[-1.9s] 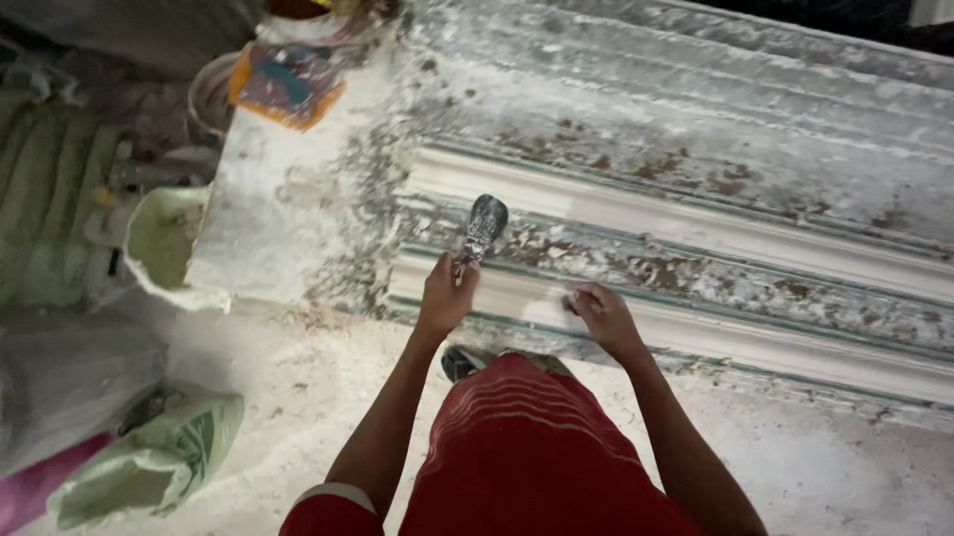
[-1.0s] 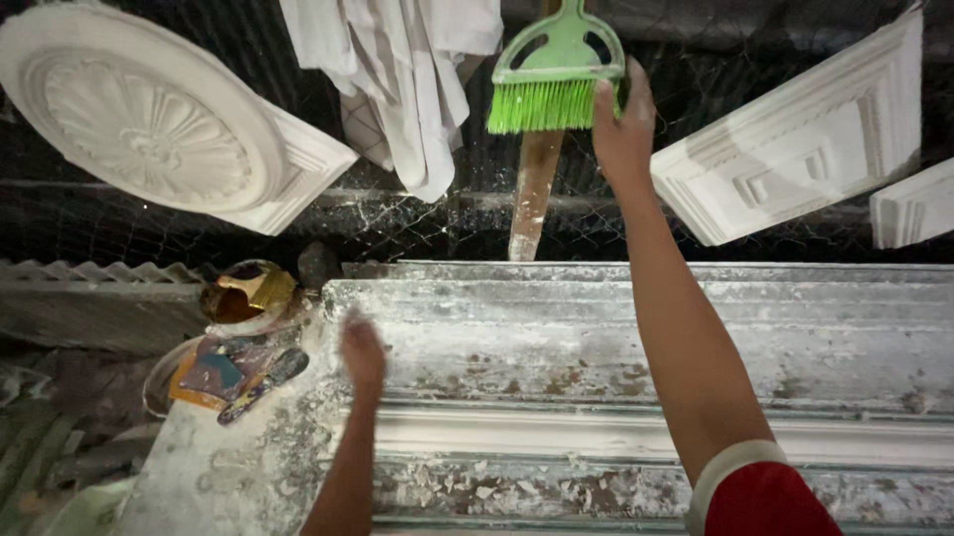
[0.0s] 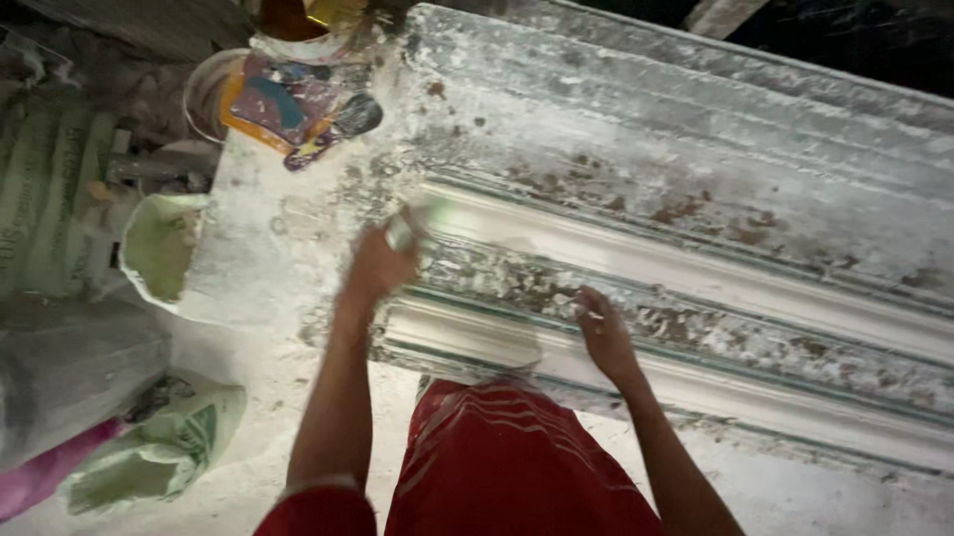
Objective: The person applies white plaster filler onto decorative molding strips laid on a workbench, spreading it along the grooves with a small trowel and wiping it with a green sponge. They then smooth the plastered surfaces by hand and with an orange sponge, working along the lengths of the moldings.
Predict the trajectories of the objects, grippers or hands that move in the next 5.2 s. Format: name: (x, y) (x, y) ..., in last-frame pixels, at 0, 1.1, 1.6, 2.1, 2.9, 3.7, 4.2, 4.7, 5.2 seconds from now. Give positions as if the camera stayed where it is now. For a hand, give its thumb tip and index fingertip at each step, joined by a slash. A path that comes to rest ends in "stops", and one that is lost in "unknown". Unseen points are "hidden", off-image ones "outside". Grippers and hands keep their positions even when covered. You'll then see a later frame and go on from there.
green hand brush: (413, 223) (369, 206) (566, 182) (361, 246) (321, 316) (182, 218) (191, 244) (218, 275) (201, 292)
left hand: (420, 239)/(422, 217) (441, 169)/(445, 162) (538, 212)/(565, 175) (340, 272)/(344, 240) (315, 325)/(300, 293) (153, 196)/(128, 196) (156, 226)/(145, 216) (167, 237)/(161, 245) (162, 281)/(154, 278)
right hand: (580, 310)/(585, 288) (577, 309)/(596, 291) (579, 285)/(599, 258) (531, 291)/(540, 267) (498, 291)/(502, 265) (531, 307)/(538, 282) (516, 300)/(519, 278) (449, 290)/(452, 269) (402, 356)/(408, 332)

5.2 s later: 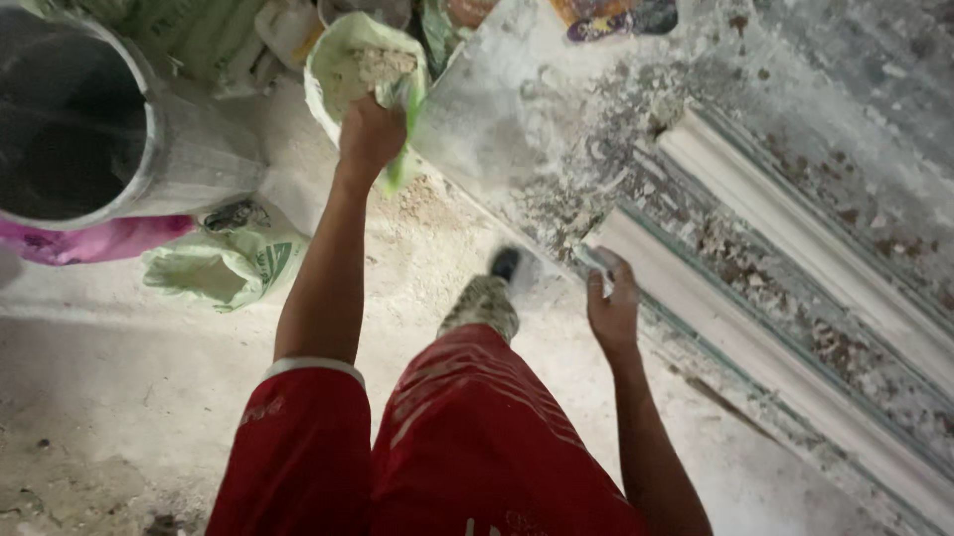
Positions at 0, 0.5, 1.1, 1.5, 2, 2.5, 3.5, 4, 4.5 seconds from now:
green hand brush: (401, 127) (383, 173) (332, 121) (329, 101) (480, 122) (476, 118) (759, 295) (675, 103) (813, 164)
left hand: (401, 96)/(386, 90) (374, 182)/(371, 169) (322, 126)/(329, 110) (320, 99)/(327, 92) (471, 119)/(488, 87) (468, 138)/(485, 97) (766, 319)/(779, 307) (677, 126)/(686, 76) (803, 150)/(816, 126)
right hand: (595, 268)/(602, 250) (477, 127)/(481, 107) (450, 97)/(466, 97) (445, 82)/(448, 72) (547, 259)/(553, 257) (566, 317)/(557, 325) (740, 406)/(737, 397) (808, 384)/(805, 378) (829, 336)/(834, 328)

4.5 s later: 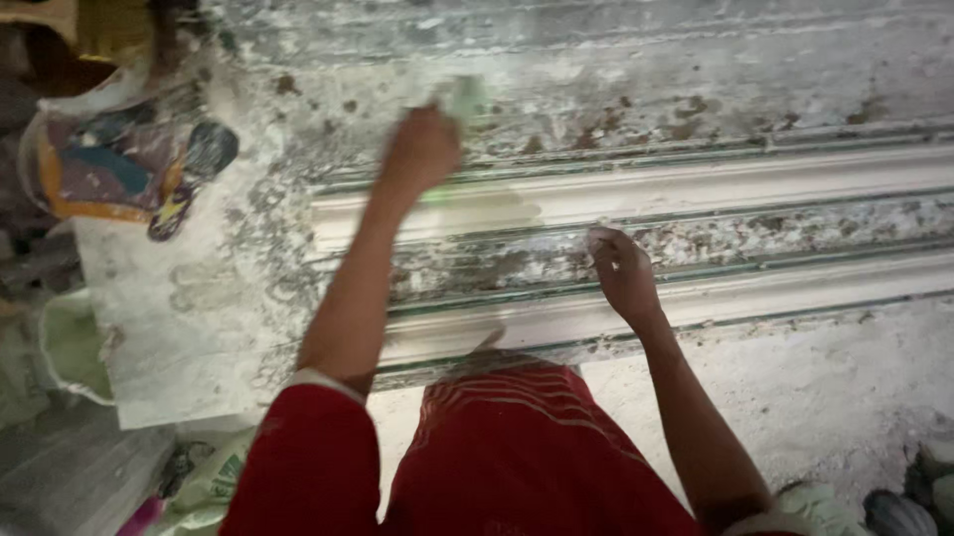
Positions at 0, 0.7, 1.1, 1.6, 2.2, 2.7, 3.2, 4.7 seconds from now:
green hand brush: (458, 127) (403, 115) (707, 156) (621, 91) (456, 103) (721, 114) (699, 210) (449, 305)
left hand: (435, 129)/(430, 95) (420, 123)/(411, 124) (709, 149)/(688, 160) (651, 104)/(644, 73) (487, 110)/(464, 129) (729, 97)/(735, 51) (705, 228)/(688, 193) (441, 332)/(404, 290)
right hand: (597, 248)/(597, 234) (695, 255)/(695, 247) (740, 207)/(745, 188) (782, 169)/(800, 143) (771, 145)/(785, 119) (789, 161)/(813, 129) (708, 231)/(735, 197) (648, 303)/(656, 278)

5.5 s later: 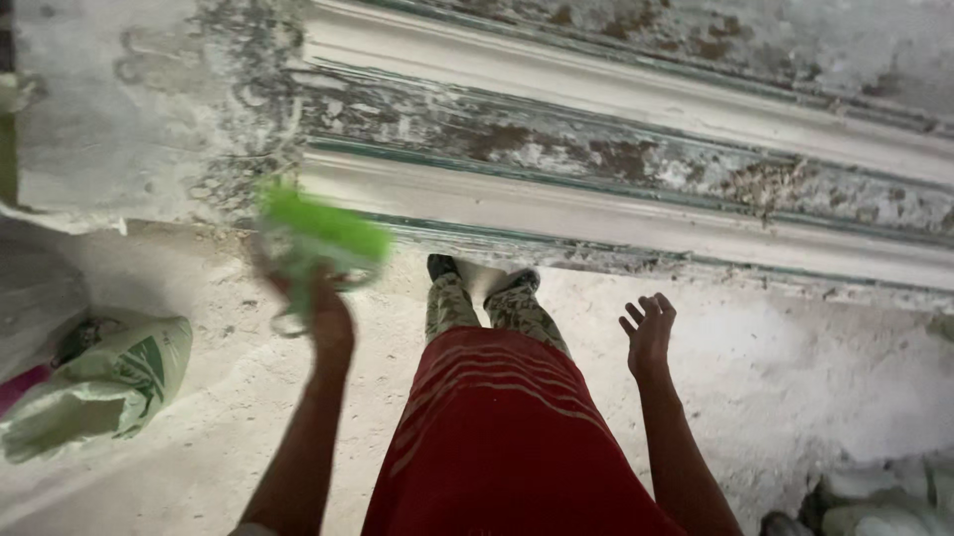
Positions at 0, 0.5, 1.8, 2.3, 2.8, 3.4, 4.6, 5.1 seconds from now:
green hand brush: (317, 243) (615, 305) (540, 278) (729, 297) (658, 284) (693, 279) (663, 206) (777, 163)
left hand: (332, 270)/(267, 241) (603, 317)/(607, 251) (549, 286)/(507, 274) (717, 306)/(711, 271) (659, 288)/(642, 259) (706, 285)/(693, 249) (681, 202)/(667, 179) (751, 186)/(804, 136)
right hand: (650, 300)/(657, 295) (667, 301)/(669, 296) (808, 301)/(776, 287) (814, 296)/(783, 282) (791, 296)/(749, 282) (787, 283)/(768, 278) (806, 262)/(825, 261) (820, 273)/(834, 271)

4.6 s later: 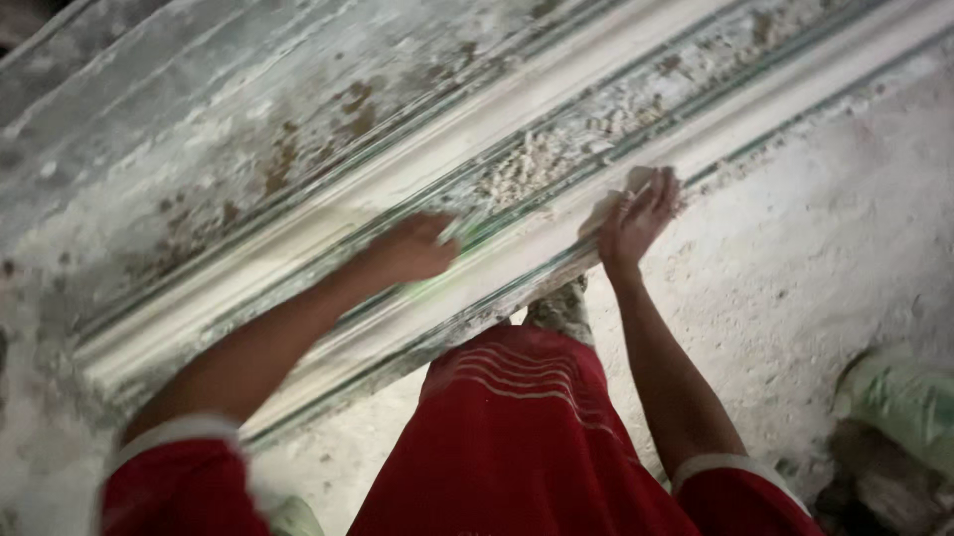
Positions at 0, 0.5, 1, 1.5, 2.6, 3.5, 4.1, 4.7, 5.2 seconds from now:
green hand brush: (455, 246) (450, 193) (667, 92) (267, 228) outside (407, 25) outside outside (483, 24)
left hand: (459, 238)/(449, 213) (452, 223)/(445, 157) (644, 142)/(661, 88) (299, 236)/(269, 219) outside (419, 3)/outside outside outside (513, 40)/outside
right hand: (629, 188)/(658, 163) (647, 191)/(674, 166) (647, 190)/(667, 164) (706, 135)/(731, 106) (668, 13)/outside (644, 20)/outside (708, 23)/outside (760, 64)/(774, 21) (748, 56)/(763, 16)

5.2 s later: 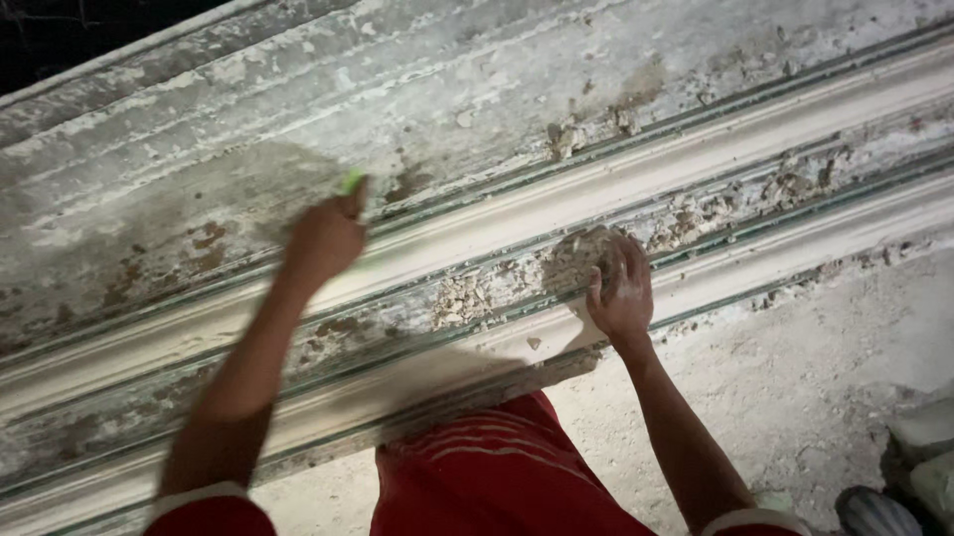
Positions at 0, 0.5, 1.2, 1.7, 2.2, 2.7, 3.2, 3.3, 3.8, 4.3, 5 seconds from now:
green hand brush: (347, 201) (566, 79) (397, 184) (390, 185) (395, 172) (409, 294) (404, 304) (367, 322) (560, 272) (503, 277) (497, 311)
left hand: (374, 220)/(370, 169) (572, 71)/(578, 7) (397, 170)/(385, 135) (389, 177)/(379, 138) (399, 176)/(387, 135) (427, 320)/(413, 272) (400, 335)/(407, 298) (370, 347)/(377, 312) (548, 295)/(571, 259) (511, 304)/(527, 273) (506, 329)/(532, 294)
right hand: (596, 269)/(612, 240) (601, 274)/(617, 245) (564, 160)/(570, 161) (560, 151)/(572, 129) (617, 69)/(620, 57) (618, 246)/(615, 237) (612, 327)/(610, 317) (609, 352)/(601, 345) (579, 379)/(576, 371) (572, 396)/(578, 376) (571, 416)/(564, 410)

